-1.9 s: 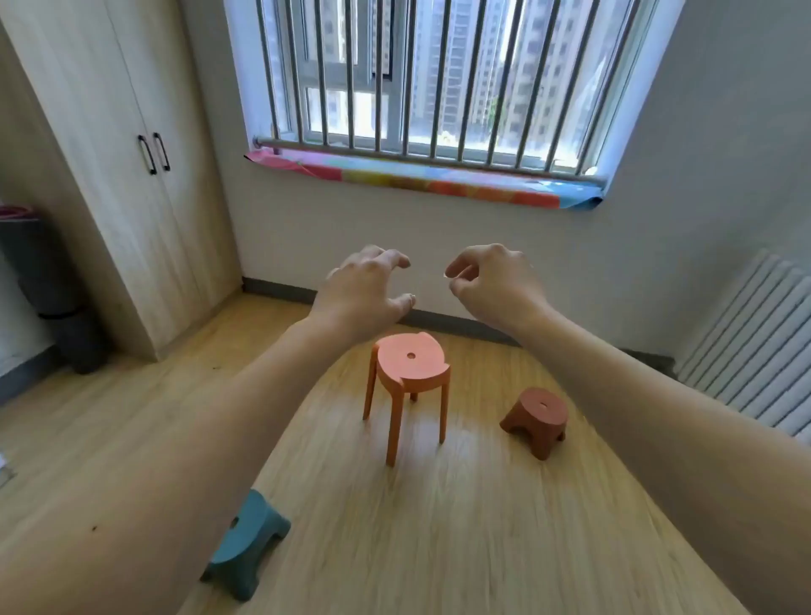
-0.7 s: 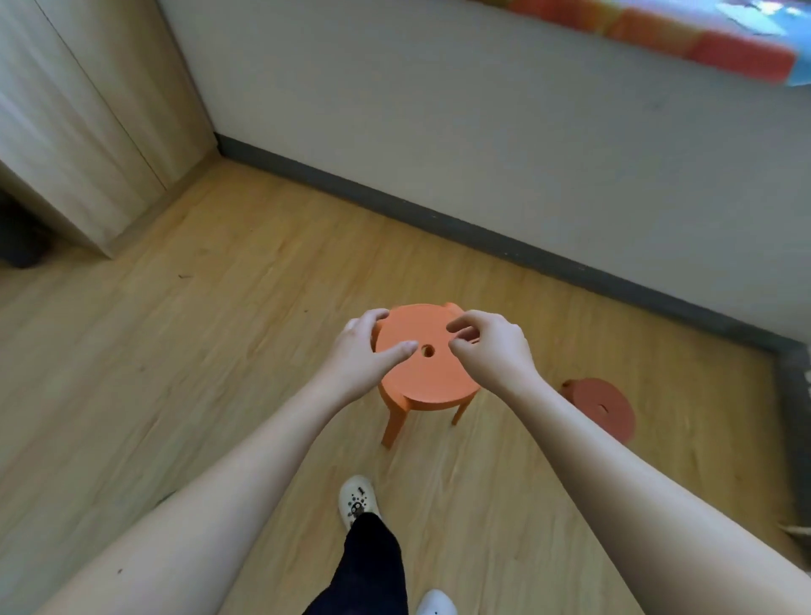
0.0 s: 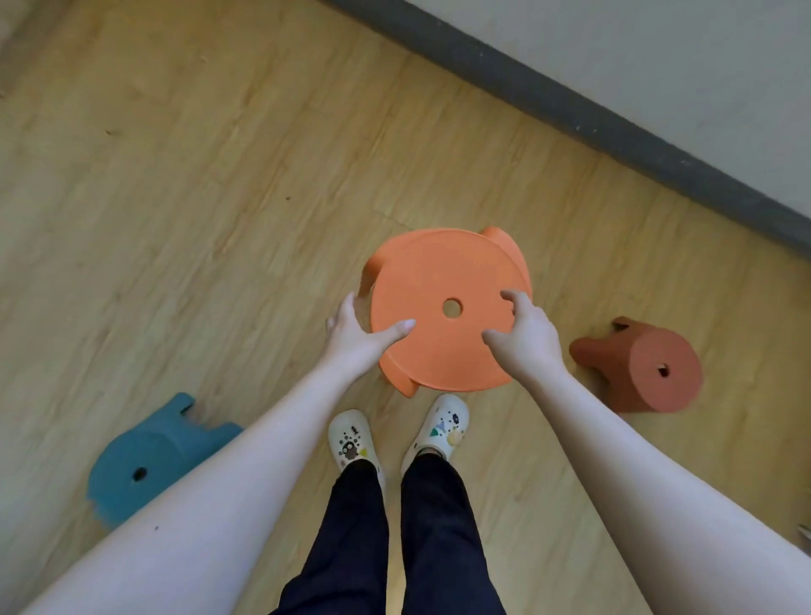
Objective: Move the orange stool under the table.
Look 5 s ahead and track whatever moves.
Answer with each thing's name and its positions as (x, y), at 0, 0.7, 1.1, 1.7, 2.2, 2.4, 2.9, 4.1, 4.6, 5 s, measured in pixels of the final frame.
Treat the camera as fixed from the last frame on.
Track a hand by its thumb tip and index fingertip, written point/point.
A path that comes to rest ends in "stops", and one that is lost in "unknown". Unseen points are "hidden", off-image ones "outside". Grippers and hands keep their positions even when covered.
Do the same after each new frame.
tall orange plastic stool: (450, 309) (445, 314) (467, 306) (658, 402) outside outside outside hidden outside outside
left hand: (413, 318)/(350, 289) (417, 297)/(375, 295) (435, 279)/(391, 274) (668, 342)/(569, 244) outside outside unknown
right hand: (489, 327)/(505, 289) (487, 295)/(512, 280) (523, 285)/(544, 281) outside outside outside unknown

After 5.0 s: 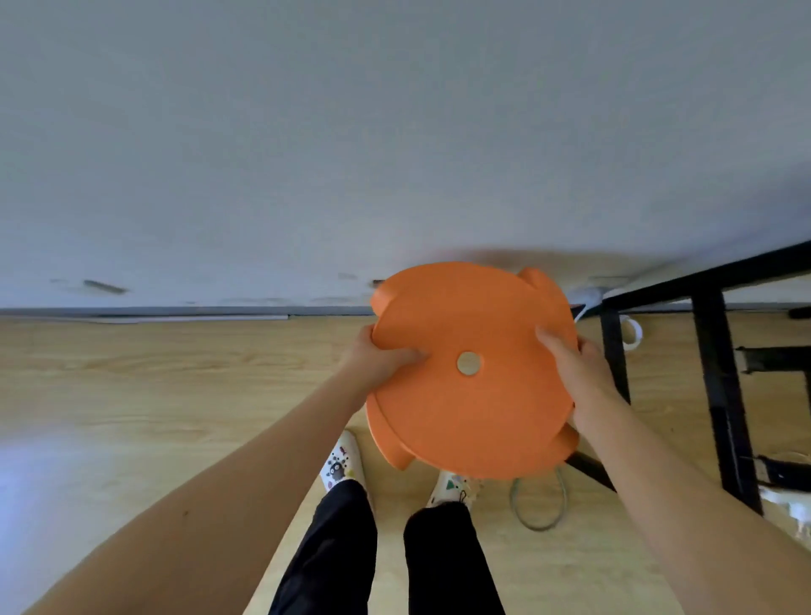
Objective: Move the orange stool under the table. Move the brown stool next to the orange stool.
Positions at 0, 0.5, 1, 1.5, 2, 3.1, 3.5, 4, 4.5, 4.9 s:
tall orange plastic stool: (469, 365) (488, 371) (492, 365) stops
left hand: (427, 350)/(391, 329) (451, 368)/(410, 336) (414, 375)/(380, 333) outside outside unknown
right hand: (533, 323)/(556, 332) (526, 331)/(553, 338) (500, 348)/(507, 315) outside outside unknown

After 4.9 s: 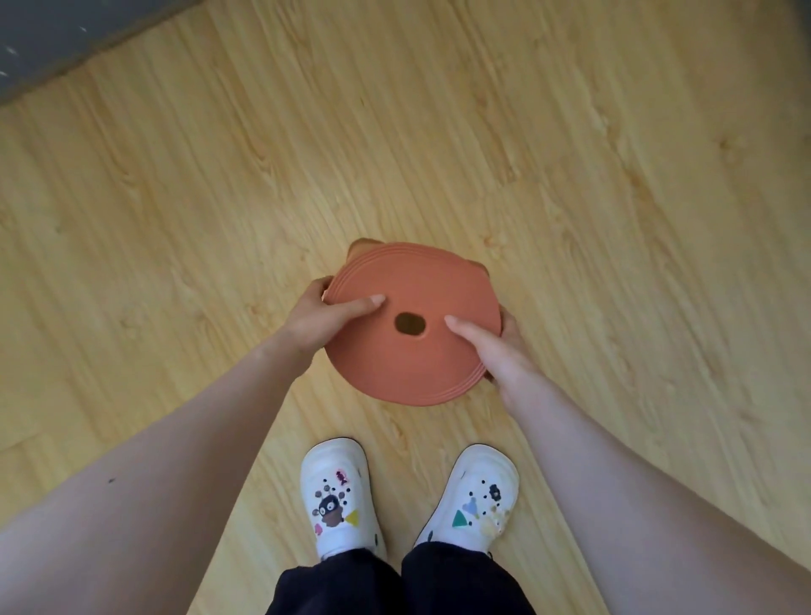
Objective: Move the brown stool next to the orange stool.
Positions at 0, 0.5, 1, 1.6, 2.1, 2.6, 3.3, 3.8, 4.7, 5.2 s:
small brown plastic stool: (411, 323) (509, 304) hidden hidden hidden hidden outside outside outside outside
left hand: (388, 299)/(344, 281) (511, 245)/(391, 181) unknown
right hand: (441, 321)/(482, 305) (631, 316)/(666, 284) unknown

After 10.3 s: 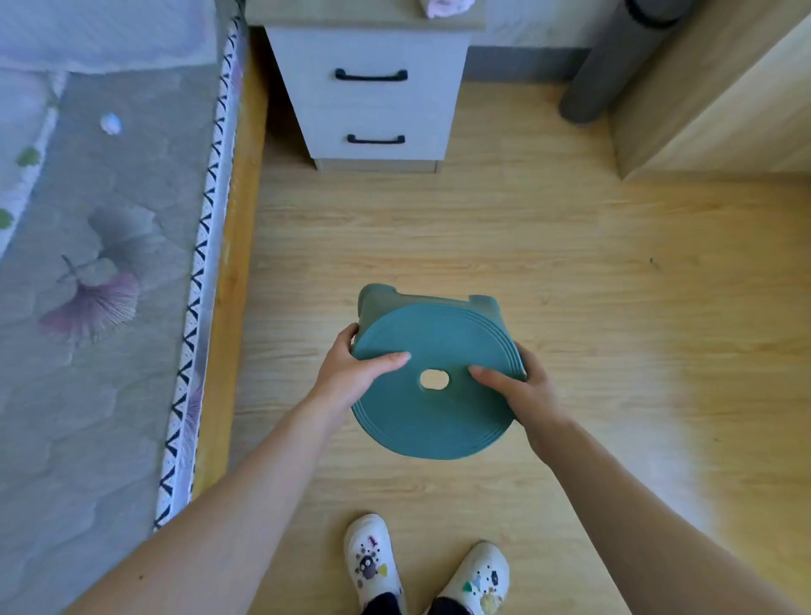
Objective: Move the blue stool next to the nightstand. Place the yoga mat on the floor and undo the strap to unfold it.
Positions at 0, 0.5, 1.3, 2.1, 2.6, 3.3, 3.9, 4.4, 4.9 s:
small teal-blue plastic stool: (433, 375) (403, 188) (383, 187) (384, 147) (384, 147) hidden hidden hidden hidden
rolled gray and pink yoga mat: (623, 57) (623, 57) (623, 57) (623, 57) (623, 57) (623, 57) (623, 57) outside outside
left hand: (409, 355)/(374, 324) (383, 168)/(353, 164) (369, 182)/(350, 182) (381, 150)/(373, 134) outside outside outside outside outside
right hand: (470, 371)/(499, 339) (434, 178)/(462, 164) (404, 182)/(416, 186) (425, 154)/(428, 155) outside outside outside outside outside

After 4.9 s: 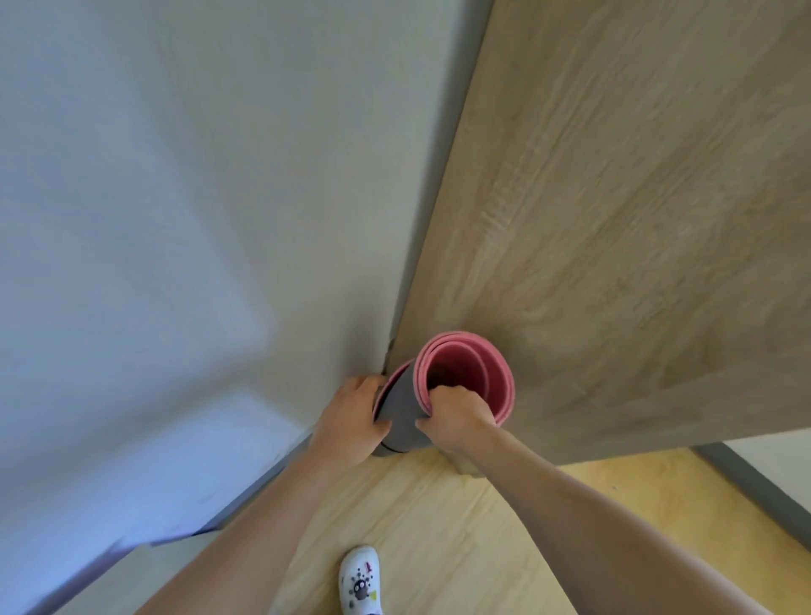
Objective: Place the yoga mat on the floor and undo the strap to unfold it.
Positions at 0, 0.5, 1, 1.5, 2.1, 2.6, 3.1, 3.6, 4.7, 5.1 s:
rolled gray and pink yoga mat: (424, 399) (511, 538) outside outside outside outside outside outside outside outside
left hand: (394, 409)/(396, 378) (495, 559)/(484, 460) outside outside outside outside outside outside outside outside
right hand: (417, 413)/(430, 410) (534, 503)/(535, 495) outside outside outside outside unknown

